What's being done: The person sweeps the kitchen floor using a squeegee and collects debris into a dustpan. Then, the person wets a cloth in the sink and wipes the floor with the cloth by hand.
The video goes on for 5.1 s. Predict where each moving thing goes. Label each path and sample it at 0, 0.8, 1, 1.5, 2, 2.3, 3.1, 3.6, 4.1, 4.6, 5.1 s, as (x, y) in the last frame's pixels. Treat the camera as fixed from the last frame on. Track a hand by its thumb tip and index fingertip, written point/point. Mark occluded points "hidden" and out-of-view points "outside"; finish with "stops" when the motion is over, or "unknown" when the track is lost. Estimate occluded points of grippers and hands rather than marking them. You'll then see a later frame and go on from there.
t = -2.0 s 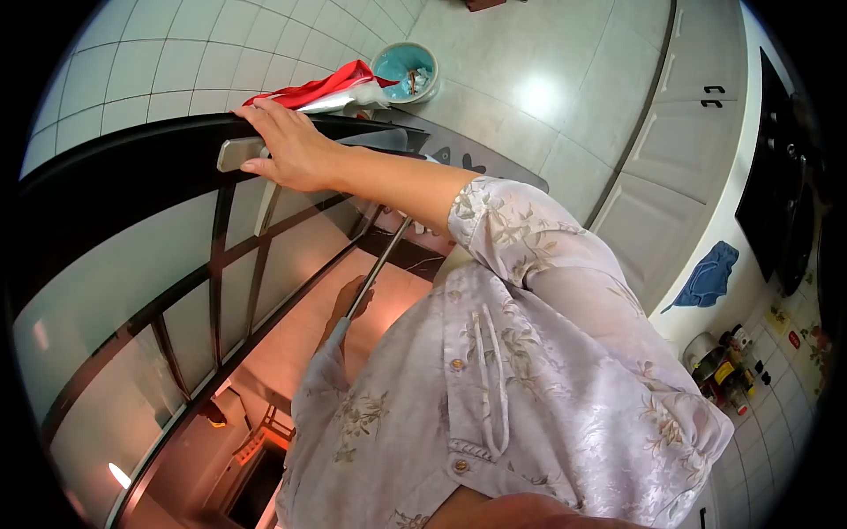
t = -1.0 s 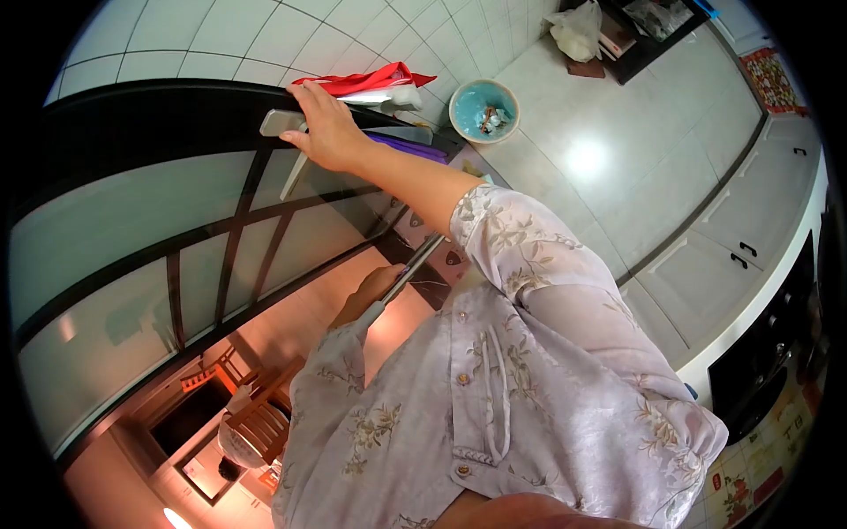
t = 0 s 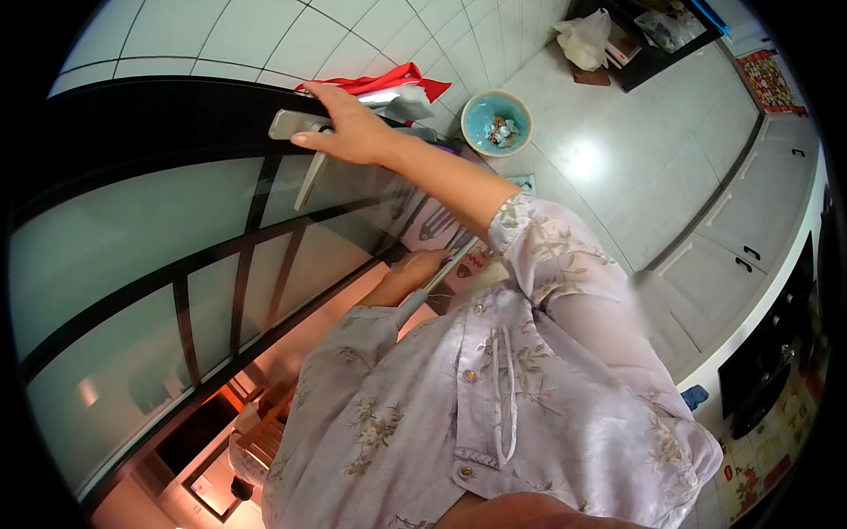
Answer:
long-handled squeegee broom: (450, 263) (466, 224) (464, 222) (453, 231) (461, 227) (463, 226) (464, 220) (457, 212) (458, 203) (495, 190) (514, 203)
teal long-handled dustpan: (521, 185) (501, 139) (496, 151) (482, 183) hidden hidden hidden hidden (471, 157) (509, 169) (519, 193)
black-framed glass door: (218, 254) (242, 261) stops
red tote bag: (386, 83) (386, 83) (383, 143) (386, 167) (397, 128) (401, 123) (398, 103) (396, 91) (383, 94) stops
left hand: (446, 258)/(444, 263) (468, 226)/(476, 218) (474, 226)/(481, 219) (480, 228)/(487, 220) (481, 226)/(487, 221) (478, 222)/(485, 217) (469, 216)/(477, 212) (452, 220)/(457, 218) (453, 207)/(462, 206) (468, 217)/(465, 219) (491, 231)/(489, 221)
right hand: (300, 137)/(308, 87) (306, 99)/(307, 113) (300, 156)/(323, 165) (310, 171)/(327, 175) (294, 156)/(282, 146) (303, 181)/(336, 171) (278, 157)/(294, 151) (266, 137)/(274, 126) (358, 62)/(363, 65) (449, 209)/(449, 239) (482, 222)/(475, 226)

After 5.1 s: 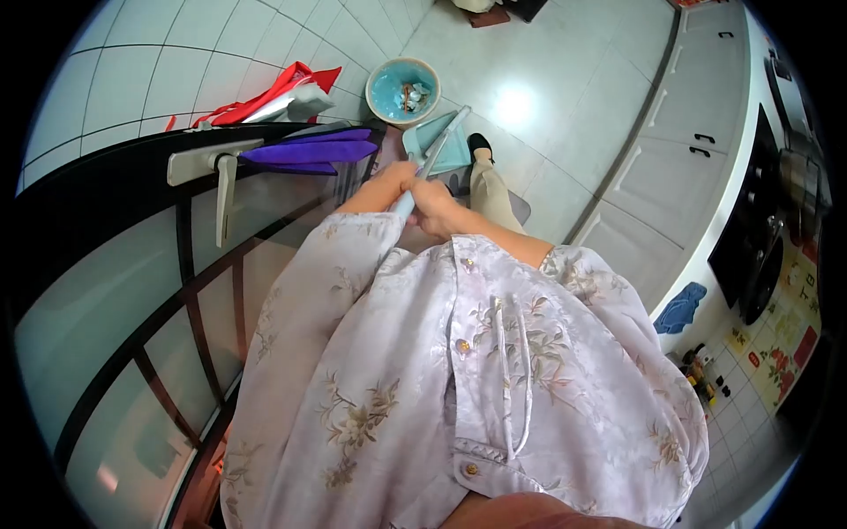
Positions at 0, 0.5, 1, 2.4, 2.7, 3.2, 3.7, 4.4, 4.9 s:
long-handled squeegee broom: (433, 156) (529, 137) (523, 109) (506, 47) (570, 114) (595, 144) (614, 158) (607, 200) (545, 285)
teal long-handled dustpan: (437, 145) (477, 155) (496, 150) (513, 121) (508, 128) (511, 117) (522, 106) (584, 78) (586, 118)
left hand: (421, 192)/(417, 183) (434, 189)/(435, 180) (442, 212)/(439, 203) (477, 215)/(470, 211) (471, 216)/(464, 210) (457, 216)/(449, 213) (459, 190)/(452, 187) (501, 89)/(498, 90) (515, 67)/(510, 67)
right hand: (402, 185)/(398, 191) (516, 145)/(512, 150) (551, 152)/(551, 157) (533, 74)/(527, 70) (613, 166)/(608, 154) (643, 202)/(637, 194) (651, 202)/(645, 193) (610, 269)/(608, 272) (514, 309)/(514, 313)

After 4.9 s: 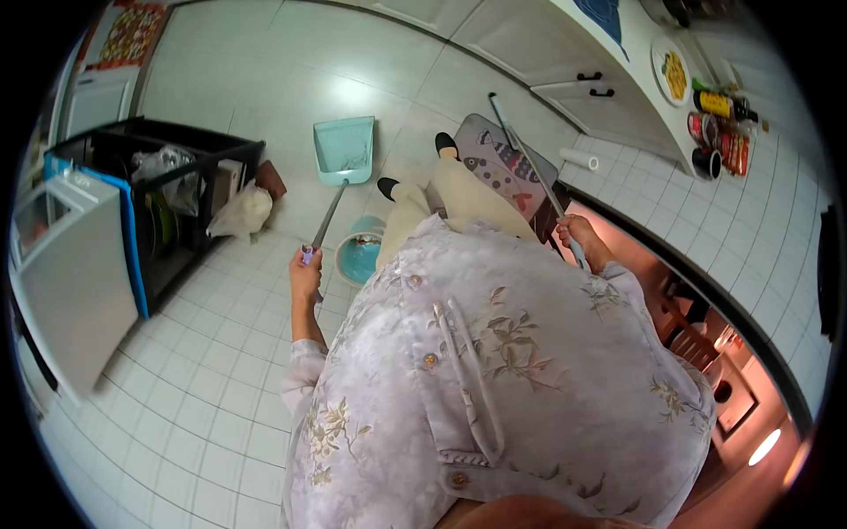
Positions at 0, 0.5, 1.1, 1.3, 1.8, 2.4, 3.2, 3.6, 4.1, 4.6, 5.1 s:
long-handled squeegee broom: (537, 175) (573, 163) (521, 109) (487, 103) (484, 121) (429, 76) (391, 62) (345, 41) (353, 19) (434, 109) (539, 145)
teal long-handled dustpan: (344, 151) (390, 130) (416, 106) (414, 109) (368, 137) (331, 111) (315, 95) (298, 94) (300, 94) (328, 88) (346, 89)
left hand: (318, 250)/(319, 251) (335, 238)/(335, 238) (356, 230)/(355, 228) (356, 235)/(354, 233) (326, 256)/(326, 255) (280, 228)/(280, 228) (262, 210)/(261, 215) (259, 206)/(257, 211) (264, 209)/(263, 212) (269, 194)/(268, 197) (276, 188)/(276, 188)
right hand: (557, 218)/(561, 219) (561, 175)/(562, 178) (495, 119)/(494, 120) (460, 122)/(462, 123) (477, 162)/(485, 144) (400, 111)/(419, 100) (391, 108)/(400, 91) (370, 86)/(369, 66) (397, 46)/(387, 35) (481, 178)/(485, 167) (529, 189)/(530, 185)

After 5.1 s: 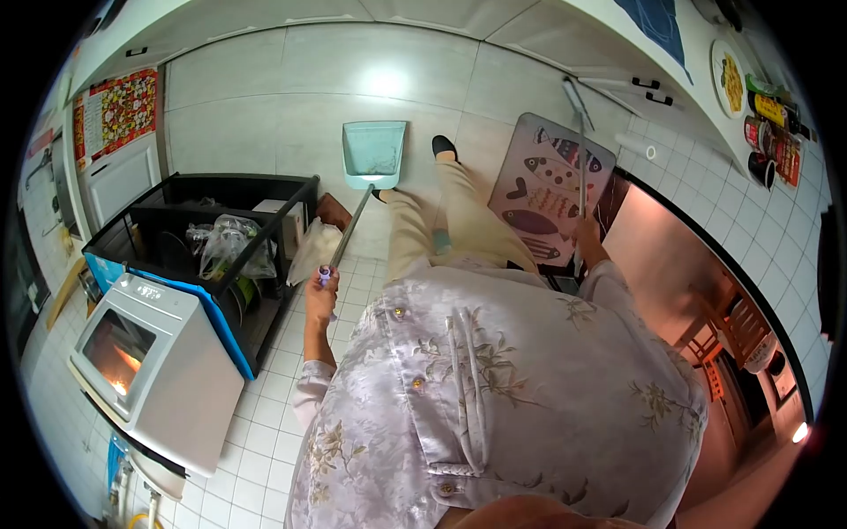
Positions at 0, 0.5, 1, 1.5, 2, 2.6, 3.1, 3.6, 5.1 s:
long-handled squeegee broom: (582, 165) (571, 151) (445, 162) (438, 151) (438, 133) (347, 126) (490, 119) (505, 132) (527, 147)
teal long-handled dustpan: (373, 155) (385, 155) (363, 162) (337, 177) (330, 183) (340, 203) (354, 220) (368, 215) (381, 189)
left hand: (336, 273)/(336, 273) (341, 276)/(338, 275) (328, 279)/(329, 280) (317, 279)/(318, 282) (323, 289)/(324, 291) (354, 315)/(355, 317) (357, 306)/(359, 312) (359, 264)/(355, 271) (373, 246)/(365, 254)
right hand: (575, 217)/(576, 209) (563, 180)/(564, 181) (443, 207)/(456, 189) (462, 208)/(467, 185) (490, 181)/(485, 158) (404, 114)/(385, 113) (572, 140)/(555, 125) (543, 172)/(542, 156) (566, 202)/(564, 182)

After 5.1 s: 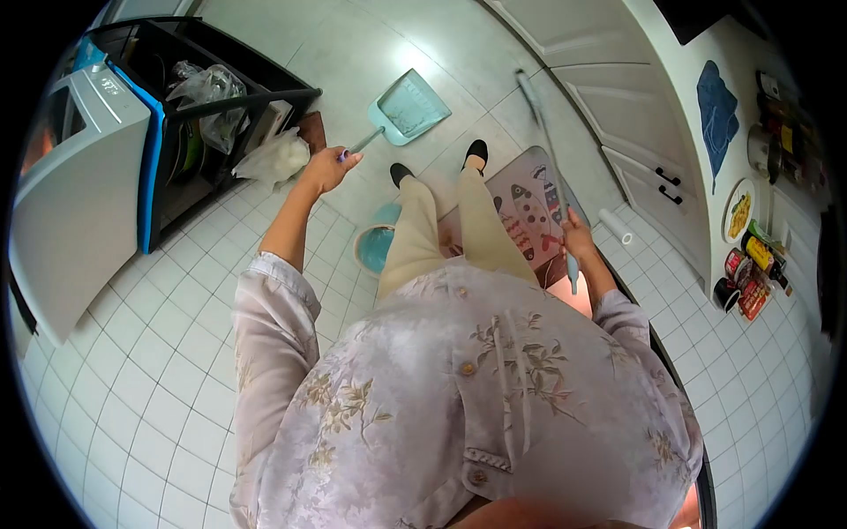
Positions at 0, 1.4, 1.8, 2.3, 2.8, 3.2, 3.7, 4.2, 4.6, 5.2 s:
long-handled squeegee broom: (552, 159) (425, 142) (433, 130) (542, 117) (549, 125) (485, 73) (469, 139) (474, 138) (589, 196) (554, 146)
teal long-handled dustpan: (408, 108) (357, 130) (339, 131) (357, 22) outside outside outside outside (481, 13) (485, 17)
left hand: (363, 156)/(345, 163) (322, 187)/(314, 198) (302, 176)/(296, 190) (295, 62)/(285, 80) outside outside outside outside outside outside
right hand: (561, 223)/(565, 207) (452, 186)/(453, 167) (482, 206)/(488, 186) (541, 167)/(545, 159) (529, 146)/(530, 144) (437, 110)/(455, 114) (412, 170)/(426, 171) (393, 138)/(408, 150) (557, 192)/(552, 193) (513, 137)/(526, 147)

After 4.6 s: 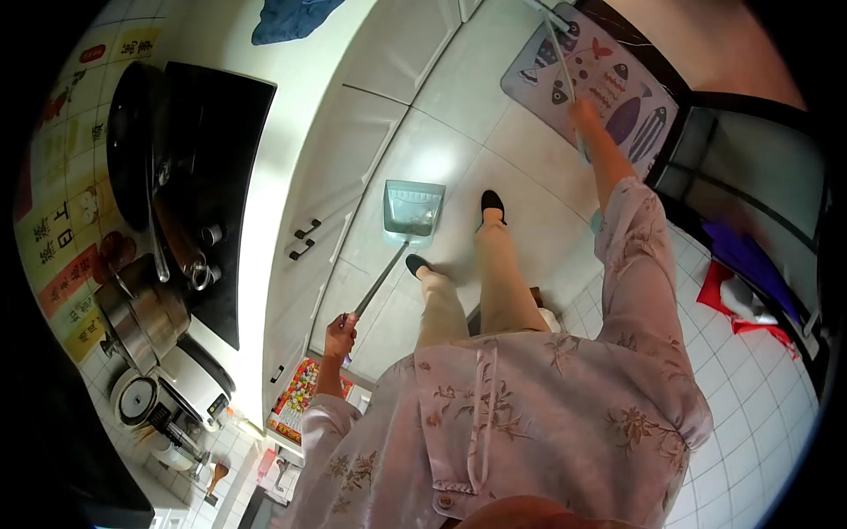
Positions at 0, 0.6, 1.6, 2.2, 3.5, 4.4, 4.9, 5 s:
long-handled squeegee broom: (561, 63) (520, 106) (560, 258) (541, 279) (547, 298) (487, 284) (452, 249) (452, 229)
teal long-handled dustpan: (412, 213) (412, 205) (421, 240) (406, 254) (402, 257) (375, 301) (382, 280) (383, 279)
left hand: (354, 314)/(356, 325) (358, 316)/(360, 323) (358, 317)/(354, 324) (356, 318)/(353, 325) (357, 314)/(353, 322) (332, 340)/(328, 345) (338, 338)/(334, 343) (339, 339)/(335, 344)
right hand: (570, 103)/(571, 104) (526, 152)/(530, 133) (550, 317)/(560, 300) (516, 320)/(528, 306) (517, 342)/(526, 331) (464, 322)/(478, 310) (455, 309)/(465, 289) (450, 286)/(461, 265)

